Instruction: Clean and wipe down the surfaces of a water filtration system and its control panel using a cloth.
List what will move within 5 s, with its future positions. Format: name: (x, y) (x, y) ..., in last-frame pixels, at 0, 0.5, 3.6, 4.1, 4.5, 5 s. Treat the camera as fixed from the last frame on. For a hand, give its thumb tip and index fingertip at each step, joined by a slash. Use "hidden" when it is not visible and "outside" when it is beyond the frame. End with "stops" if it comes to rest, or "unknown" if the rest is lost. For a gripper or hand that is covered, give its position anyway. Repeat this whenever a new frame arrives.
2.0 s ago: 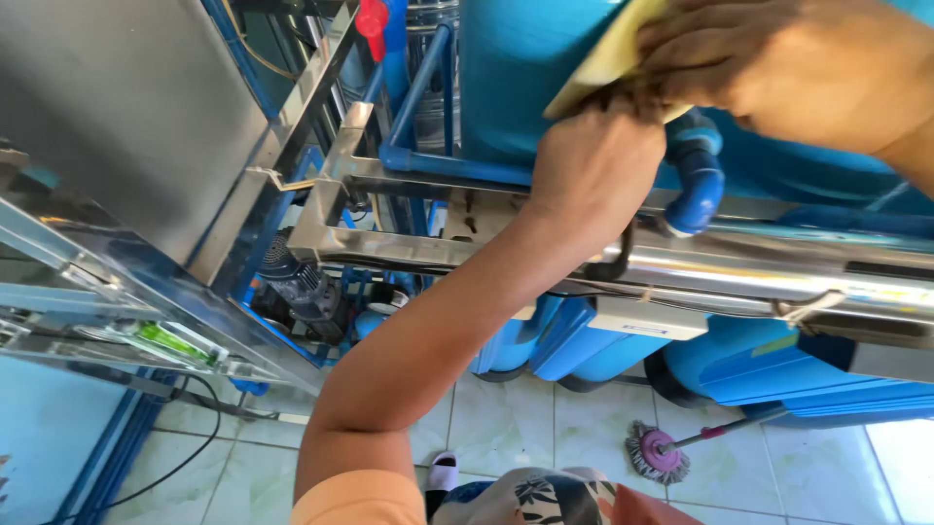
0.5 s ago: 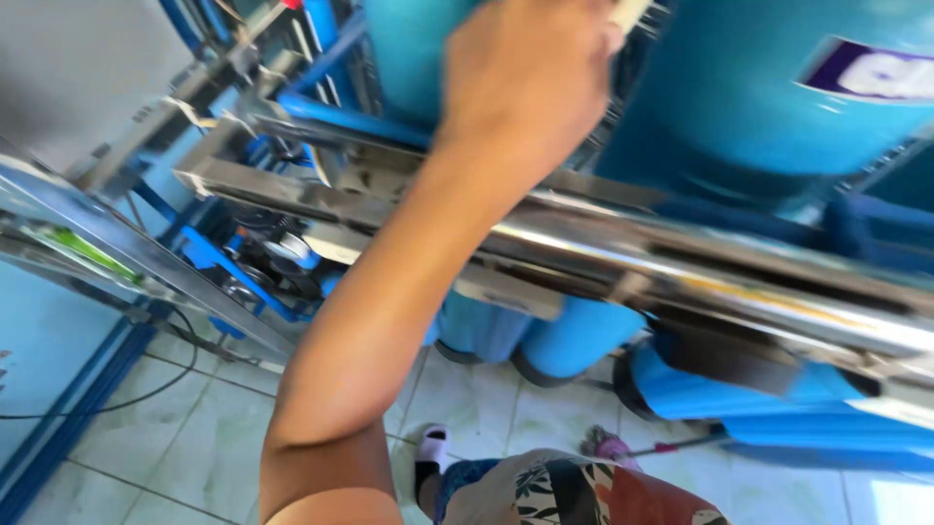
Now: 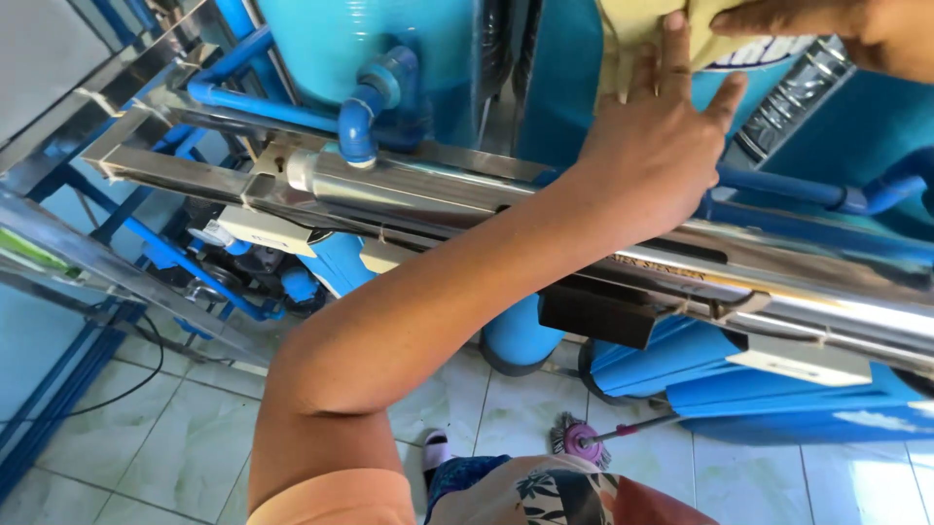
yellow cleaning cloth: (652, 32) (571, 34) hidden outside (15, 274) outside
left hand: (704, 166)/(737, 72) (572, 93)/(566, 89) (462, 261)/(441, 223) outside outside outside

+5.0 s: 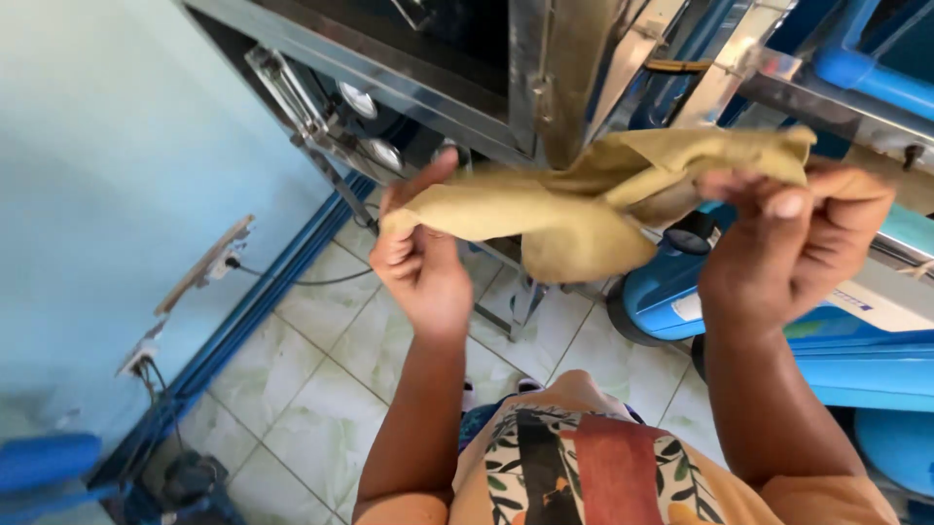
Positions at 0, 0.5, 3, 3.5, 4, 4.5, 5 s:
yellow cleaning cloth: (591, 204) hidden hidden hidden outside (390, 103) (412, 62)
left hand: (454, 203)/(459, 188) (641, 21)/outside unknown
right hand: (795, 193)/(800, 188) (661, 18)/outside unknown

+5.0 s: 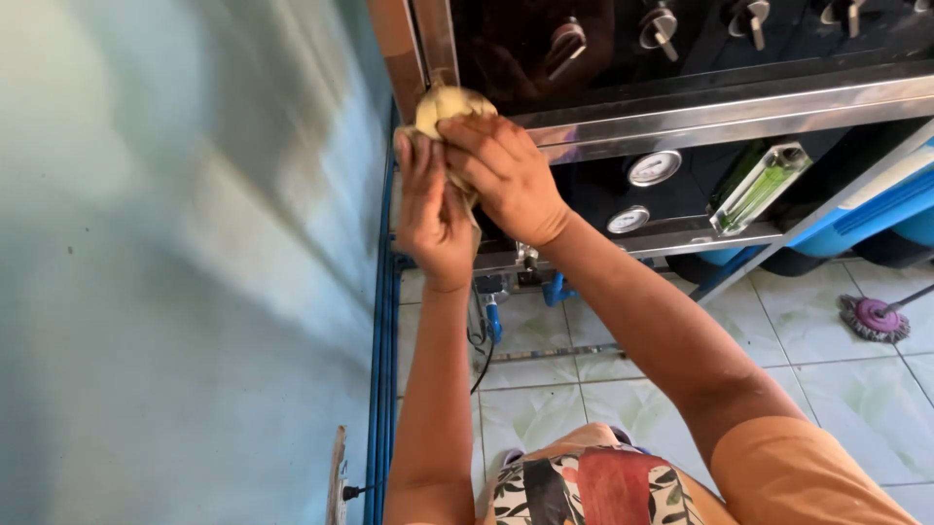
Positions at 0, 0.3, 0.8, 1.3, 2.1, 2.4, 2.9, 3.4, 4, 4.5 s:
yellow cleaning cloth: (447, 124) (467, 159) (554, 142) (767, 105) (540, 151) (452, 178) (522, 159) (612, 136) (844, 31) (691, 4)
left hand: (438, 184)/(438, 152) (461, 197)/(464, 169) (544, 201)/(545, 165) (744, 171)/(750, 129) (521, 178)/(528, 133) (443, 200)/(439, 157) (511, 207)/(516, 162) (601, 188)/(610, 154) (800, 95)/(859, 29) (808, 5)/outside
right hand: (464, 183)/(450, 156) (489, 200)/(468, 176) (562, 190)/(560, 161) (753, 146)/(768, 135) (545, 182)/(538, 135) (456, 183)/(446, 145) (526, 167)/(524, 142) (613, 148)/(615, 138) (883, 25)/(887, 12) outside

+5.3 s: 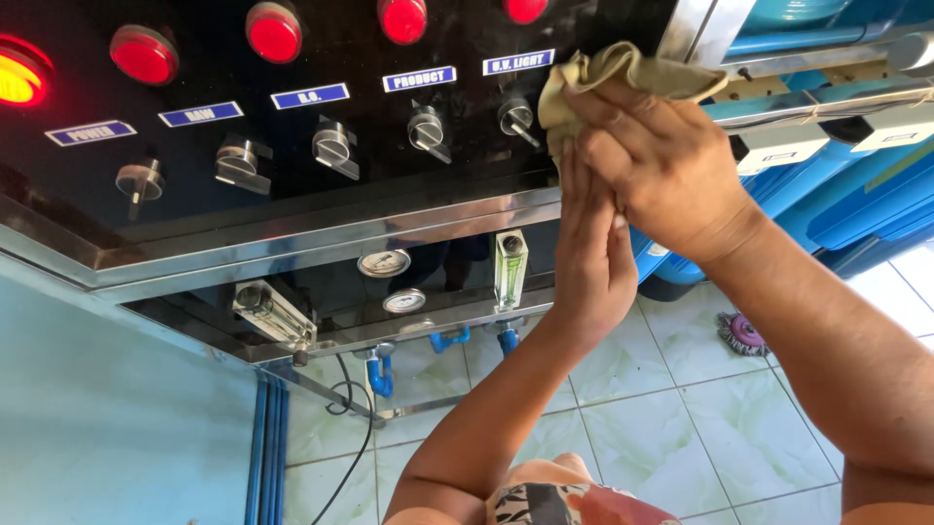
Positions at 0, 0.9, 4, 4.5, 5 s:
yellow cleaning cloth: (613, 85) hidden hidden (56, 13) (230, 34)
left hand: (619, 208)/(610, 154) (669, 74)/(685, 3) outside (40, 26)/(74, 15) (145, 73)/(133, 21)
right hand: (595, 145)/(602, 139) (706, 39)/(710, 29) outside unknown

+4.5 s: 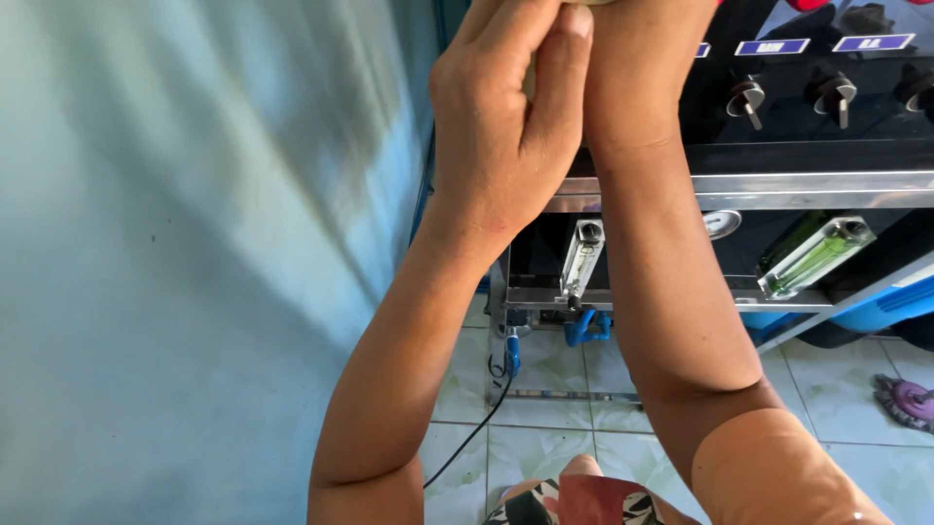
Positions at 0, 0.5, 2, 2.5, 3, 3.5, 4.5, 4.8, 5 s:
yellow cleaning cloth: (581, 4) (583, 30) (567, 108) (641, 179) (712, 138) (715, 132) (721, 120) (717, 111) (714, 103)
left hand: (573, 11)/(583, 7) (577, 47)/(581, 14) (614, 77)/(600, 41) (657, 248)/(662, 208) (679, 237)/(672, 186) (785, 92)/(784, 93) (667, 198)/(667, 153) (782, 107)/(766, 53) (716, 207)/(701, 140)

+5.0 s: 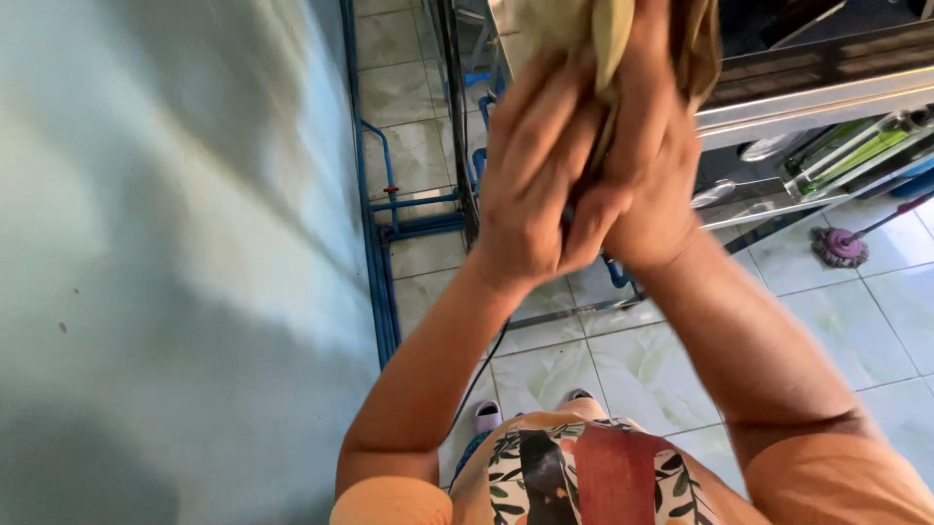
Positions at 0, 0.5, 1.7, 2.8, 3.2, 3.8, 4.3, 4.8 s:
yellow cleaning cloth: (606, 44) (534, 238) (564, 119) (605, 176) (660, 154) (533, 178) (478, 153) (633, 132)
left hand: (626, 180)/(597, 96) (542, 307)/(527, 268) (572, 240)/(564, 173) (678, 270)/(643, 208) (723, 252)/(698, 181) (566, 281)/(529, 224) (524, 267)/(465, 204) (677, 259)/(620, 193)
right hand: (581, 105)/(640, 17) (517, 278)/(527, 246) (547, 173)/(559, 113) (633, 203)/(650, 156) (718, 259)/(712, 153) (507, 234)/(524, 175) (462, 226)/(439, 175) (599, 207)/(593, 162)

